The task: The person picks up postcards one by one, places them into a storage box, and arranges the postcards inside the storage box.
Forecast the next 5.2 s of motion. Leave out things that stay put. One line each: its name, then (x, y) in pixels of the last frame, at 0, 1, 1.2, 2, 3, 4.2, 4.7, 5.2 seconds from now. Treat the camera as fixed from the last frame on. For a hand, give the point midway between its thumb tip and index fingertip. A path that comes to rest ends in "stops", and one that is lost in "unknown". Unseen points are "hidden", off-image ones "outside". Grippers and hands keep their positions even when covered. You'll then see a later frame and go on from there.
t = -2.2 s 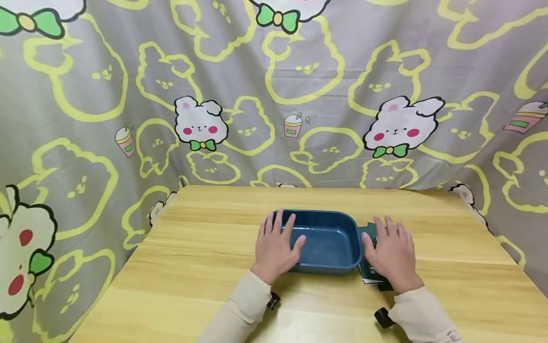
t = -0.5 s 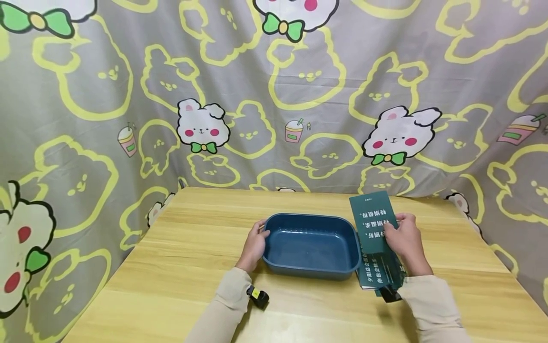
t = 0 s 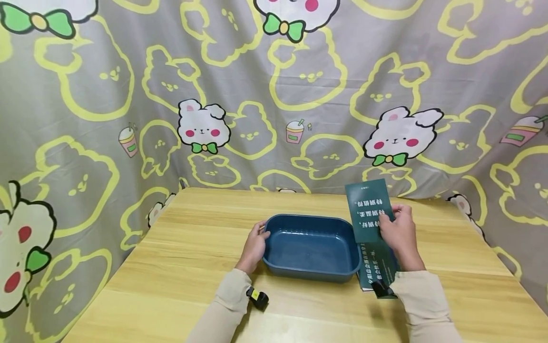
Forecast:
green postcard with three lines of bold text: (371, 212) (321, 247) (320, 251) (317, 259) stops
green postcard with two long lines of text: (378, 264) (378, 264) (378, 264) hidden (396, 240) (372, 220) (342, 226) (323, 244)
right hand: (390, 211) (332, 239) (327, 244) unknown

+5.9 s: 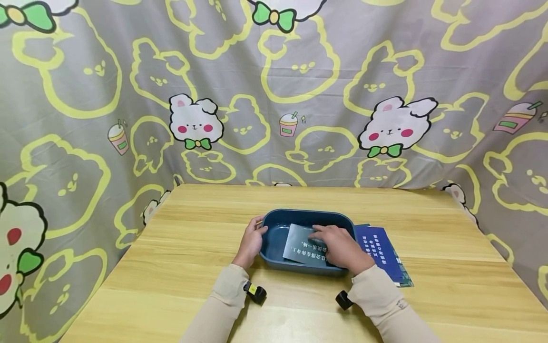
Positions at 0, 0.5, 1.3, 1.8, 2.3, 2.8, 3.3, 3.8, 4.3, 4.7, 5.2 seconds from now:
blue postcard with three lines of small text: (379, 251) (376, 252) (390, 237) (392, 223) (391, 216) (384, 212) (362, 214) (338, 223) (321, 238) (317, 248) (314, 255)
right hand: (320, 245) (369, 226) (401, 232) (406, 222) (404, 216) (397, 211) (375, 211) (351, 215) (329, 226) (322, 239) (355, 220)

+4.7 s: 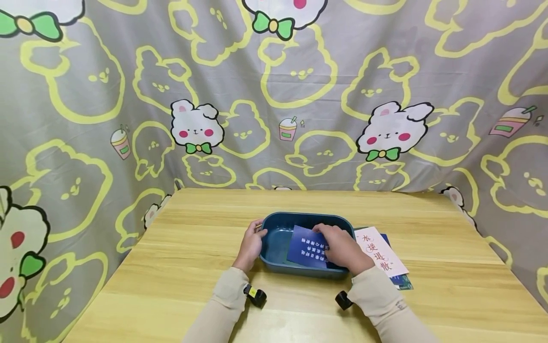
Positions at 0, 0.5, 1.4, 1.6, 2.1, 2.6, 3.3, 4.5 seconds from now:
pink postcard with four large red characters: (378, 252) hidden hidden hidden (387, 221) (375, 218) (347, 219) (313, 247)
right hand: (321, 242) (354, 224) unknown

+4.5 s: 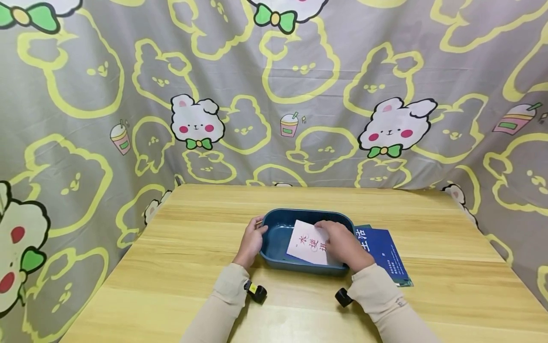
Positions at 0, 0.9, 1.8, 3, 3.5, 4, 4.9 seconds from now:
blue postcard with four large white characters: (381, 252) (380, 253) hidden (378, 208) (353, 211) (327, 223) (312, 248)
right hand: (323, 235) (387, 247) unknown

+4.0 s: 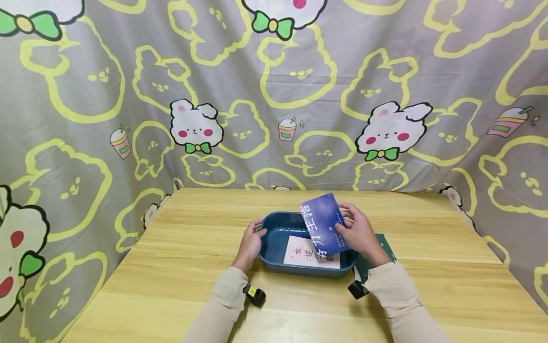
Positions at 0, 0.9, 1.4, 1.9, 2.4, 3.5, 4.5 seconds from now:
blue postcard with four large white characters: (325, 226) (312, 251) stops
green postcard with two short lines of text: (379, 250) (379, 250) (376, 253) (378, 243) (381, 223) (364, 212) (321, 228)
right hand: (338, 216) (322, 237) (374, 244) (389, 247) (399, 226) (382, 215) (338, 225)

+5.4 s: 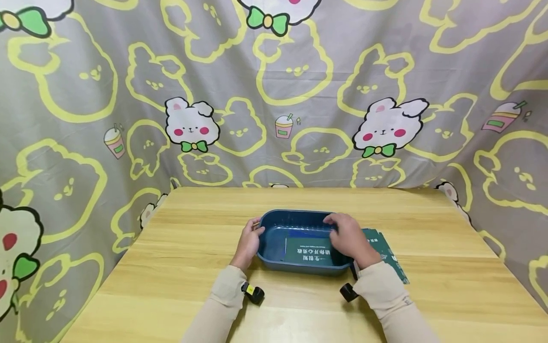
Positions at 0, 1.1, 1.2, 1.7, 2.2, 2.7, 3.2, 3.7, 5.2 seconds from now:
green postcard with text and small drawing: (379, 250) (383, 231) (383, 230) (381, 220) (378, 216) (361, 214) (338, 217) (316, 233) (313, 250)
pale pink postcard with dense red print: hidden (376, 262) (376, 262) (376, 262) (376, 262) (376, 262) (376, 262) (376, 262) (374, 250)

